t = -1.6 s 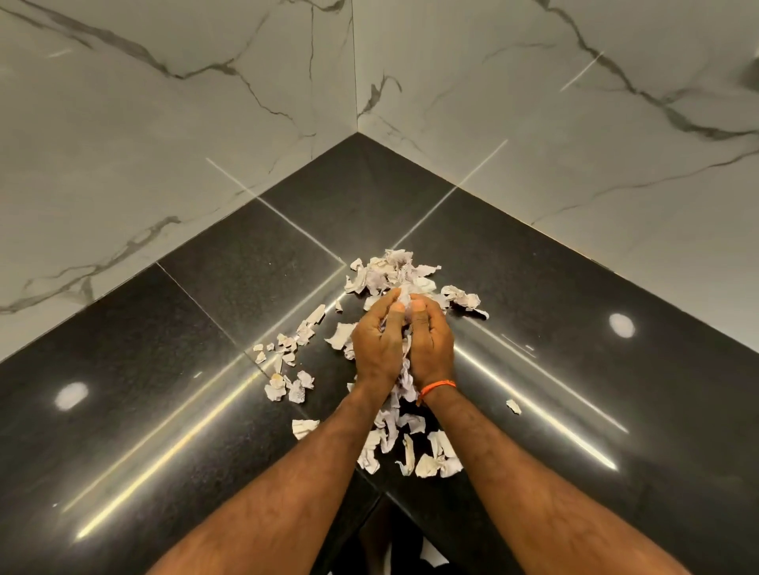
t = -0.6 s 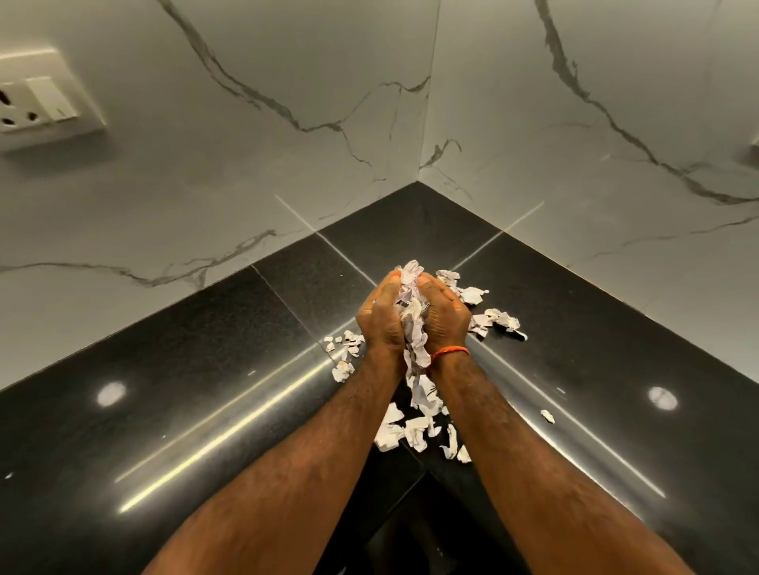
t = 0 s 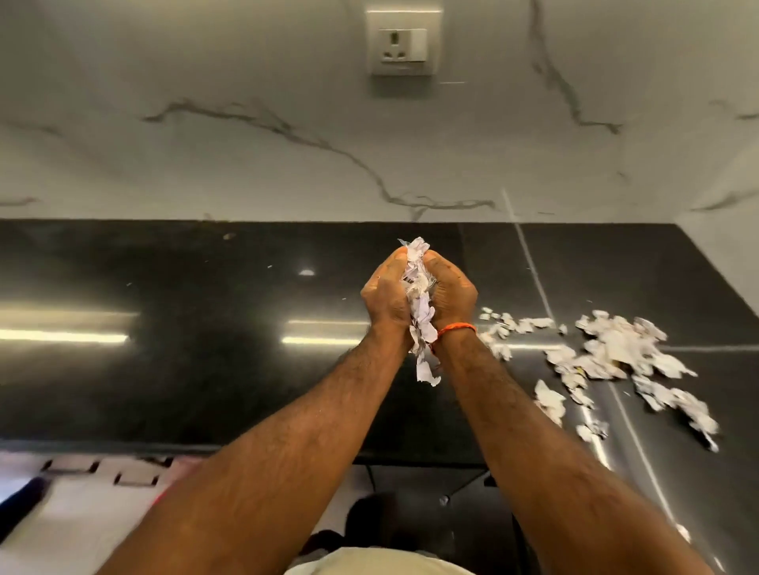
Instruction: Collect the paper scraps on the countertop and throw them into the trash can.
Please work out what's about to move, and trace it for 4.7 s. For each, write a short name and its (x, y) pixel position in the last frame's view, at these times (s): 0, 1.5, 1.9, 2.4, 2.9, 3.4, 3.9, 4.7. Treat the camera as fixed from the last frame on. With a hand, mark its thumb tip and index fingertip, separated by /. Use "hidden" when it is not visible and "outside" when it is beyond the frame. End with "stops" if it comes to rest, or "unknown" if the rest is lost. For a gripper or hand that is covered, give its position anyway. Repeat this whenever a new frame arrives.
handful of white paper scraps: (420, 302) (91, 542) (177, 519) (200, 519) (200, 519) (200, 519) hidden hidden
left hand: (411, 258)/(417, 258) (7, 554)/(20, 547) (116, 530)/(129, 523) (134, 536)/(140, 533) (11, 540)/(30, 549) outside/(10, 499) (257, 388)/(249, 360) (486, 455)/(499, 369)
right hand: (420, 262)/(419, 259) (14, 547)/(17, 547) (128, 517)/(126, 529) (158, 502)/(164, 508) (60, 538)/(75, 536) (34, 494)/(43, 486) (297, 388)/(311, 356) (531, 447)/(589, 450)

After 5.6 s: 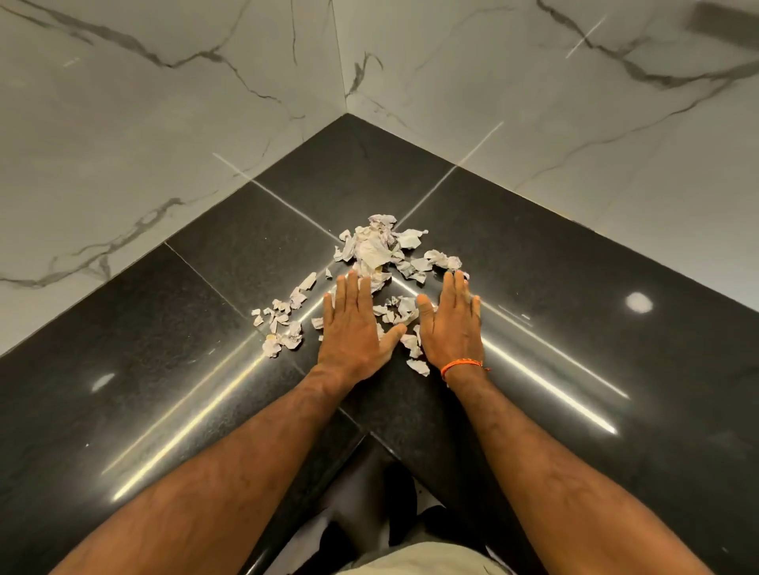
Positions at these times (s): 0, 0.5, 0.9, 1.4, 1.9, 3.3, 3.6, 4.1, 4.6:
pile of white paper scraps: (382, 267) (375, 278) (365, 298) (362, 318) (385, 309) (359, 294) (351, 288) (339, 320) (334, 310)
left hand: (404, 324)/(362, 274) (380, 289)/(350, 248) (356, 274)/(329, 242) (312, 313)/(284, 288) (342, 283)/(323, 259) (332, 254)/(328, 251) (327, 263)/(320, 257) (296, 292)/(300, 286) (303, 293)/(301, 286)
right hand: (426, 296)/(453, 274) (404, 222)/(420, 208) (353, 222)/(353, 215) (325, 259)/(328, 249) (384, 237)/(383, 234) (370, 236)/(343, 246) (372, 222)/(348, 227) (328, 380)/(363, 310) (336, 306)/(339, 277)

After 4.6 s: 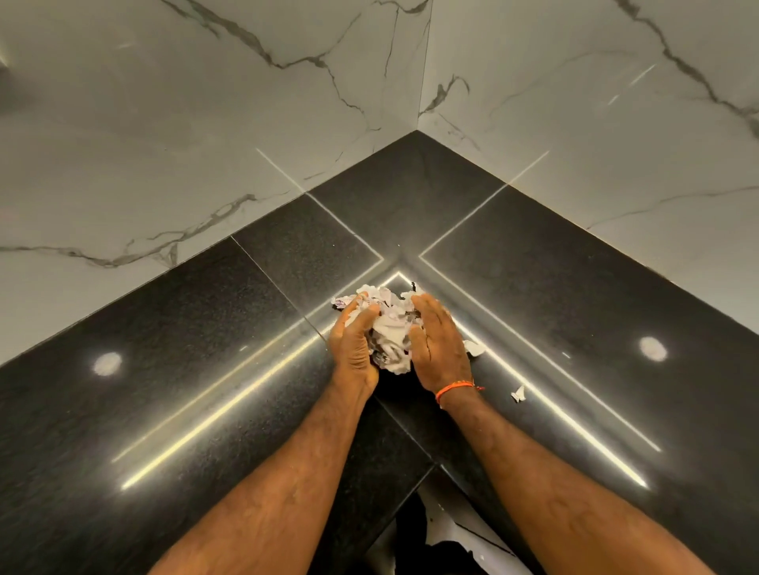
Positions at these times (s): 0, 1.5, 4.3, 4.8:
pile of white paper scraps: (389, 326) (249, 328) outside outside
left hand: (386, 309)/(375, 300) (191, 349)/(194, 330) outside outside
right hand: (415, 326)/(415, 296) (219, 318)/(209, 332) outside outside

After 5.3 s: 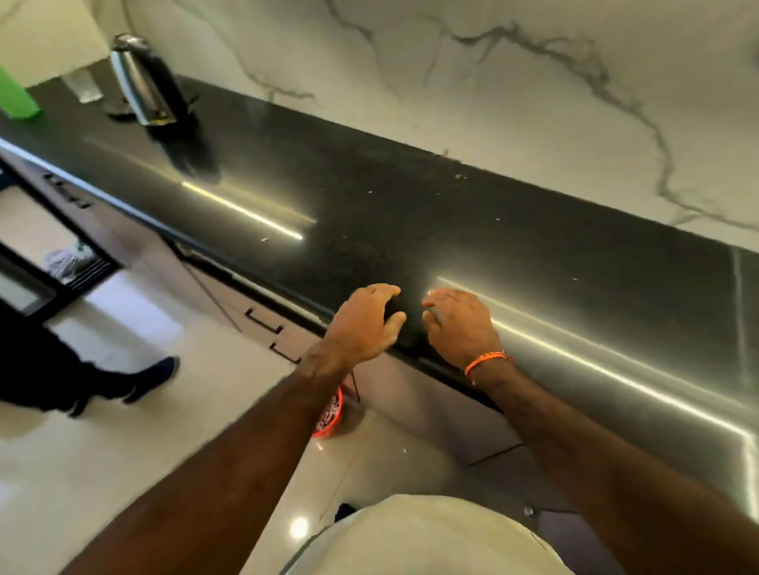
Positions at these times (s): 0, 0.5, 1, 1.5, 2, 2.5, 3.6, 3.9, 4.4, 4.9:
small bunch of white paper scraps: outside outside outside outside outside outside outside outside outside (740, 350)
left hand: (402, 314)/(394, 283) (587, 343)/(582, 298) (687, 394)/(714, 357) outside outside outside (758, 361)/(758, 341) outside outside (740, 314)/outside
right hand: (429, 314)/(425, 304) (626, 361)/(622, 349) outside outside outside outside outside outside outside outside

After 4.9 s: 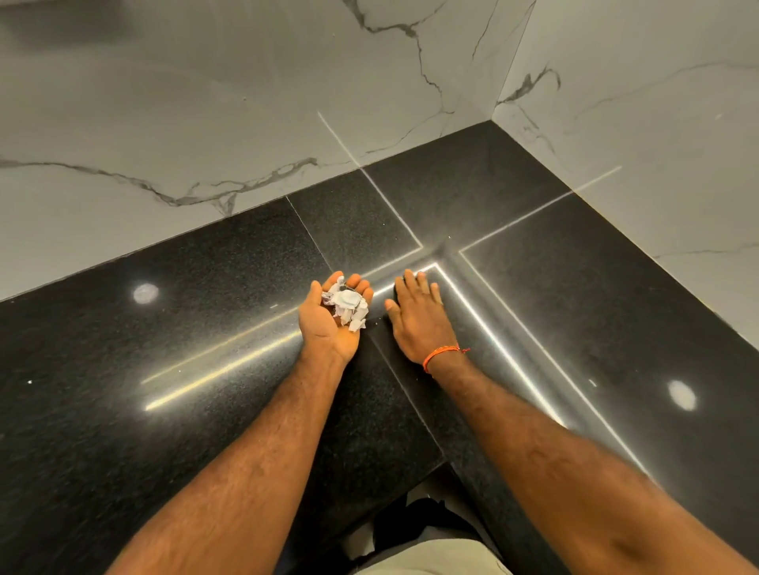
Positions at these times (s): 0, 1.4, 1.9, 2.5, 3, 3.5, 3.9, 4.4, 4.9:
small bunch of white paper scraps: (346, 305) (351, 335) (321, 330) (288, 359) (284, 357) (299, 336) (301, 339) (300, 327) (289, 330)
left hand: (318, 284)/(347, 278) (328, 310)/(358, 310) (297, 310)/(324, 306) (263, 340)/(293, 334) (258, 339)/(287, 331) (271, 321)/(298, 312) (274, 323)/(301, 315) (274, 313)/(300, 305) (262, 318)/(284, 305)
right hand: (391, 301)/(400, 277) (369, 319)/(350, 310) (384, 333)/(389, 304) (332, 351)/(356, 321) (325, 352)/(363, 300) (351, 347)/(353, 329) (358, 317)/(353, 319) (355, 312)/(347, 306) (325, 304)/(325, 305)

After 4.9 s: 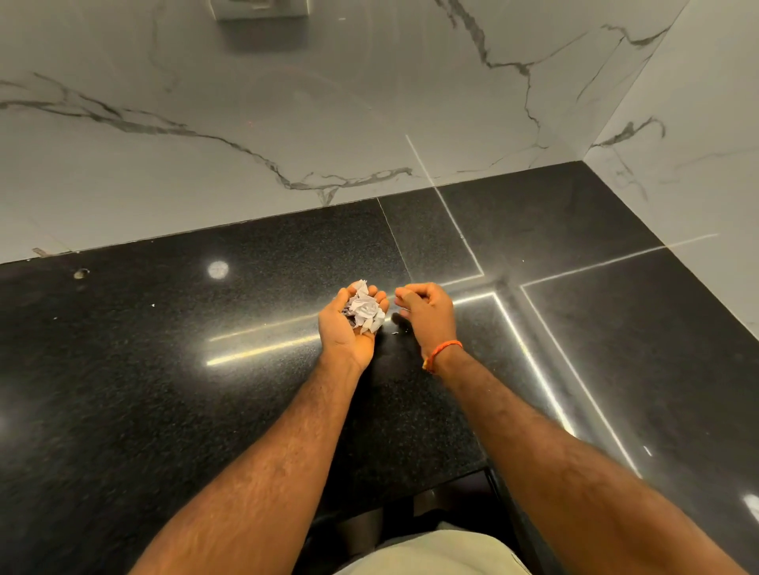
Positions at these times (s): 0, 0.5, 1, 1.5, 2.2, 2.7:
small bunch of white paper scraps: (364, 309) (245, 339) outside outside outside outside
left hand: (345, 293)/(365, 287) (220, 319)/(222, 313) outside outside outside outside
right hand: (402, 293)/(402, 294) (251, 312)/(249, 304) outside outside outside outside

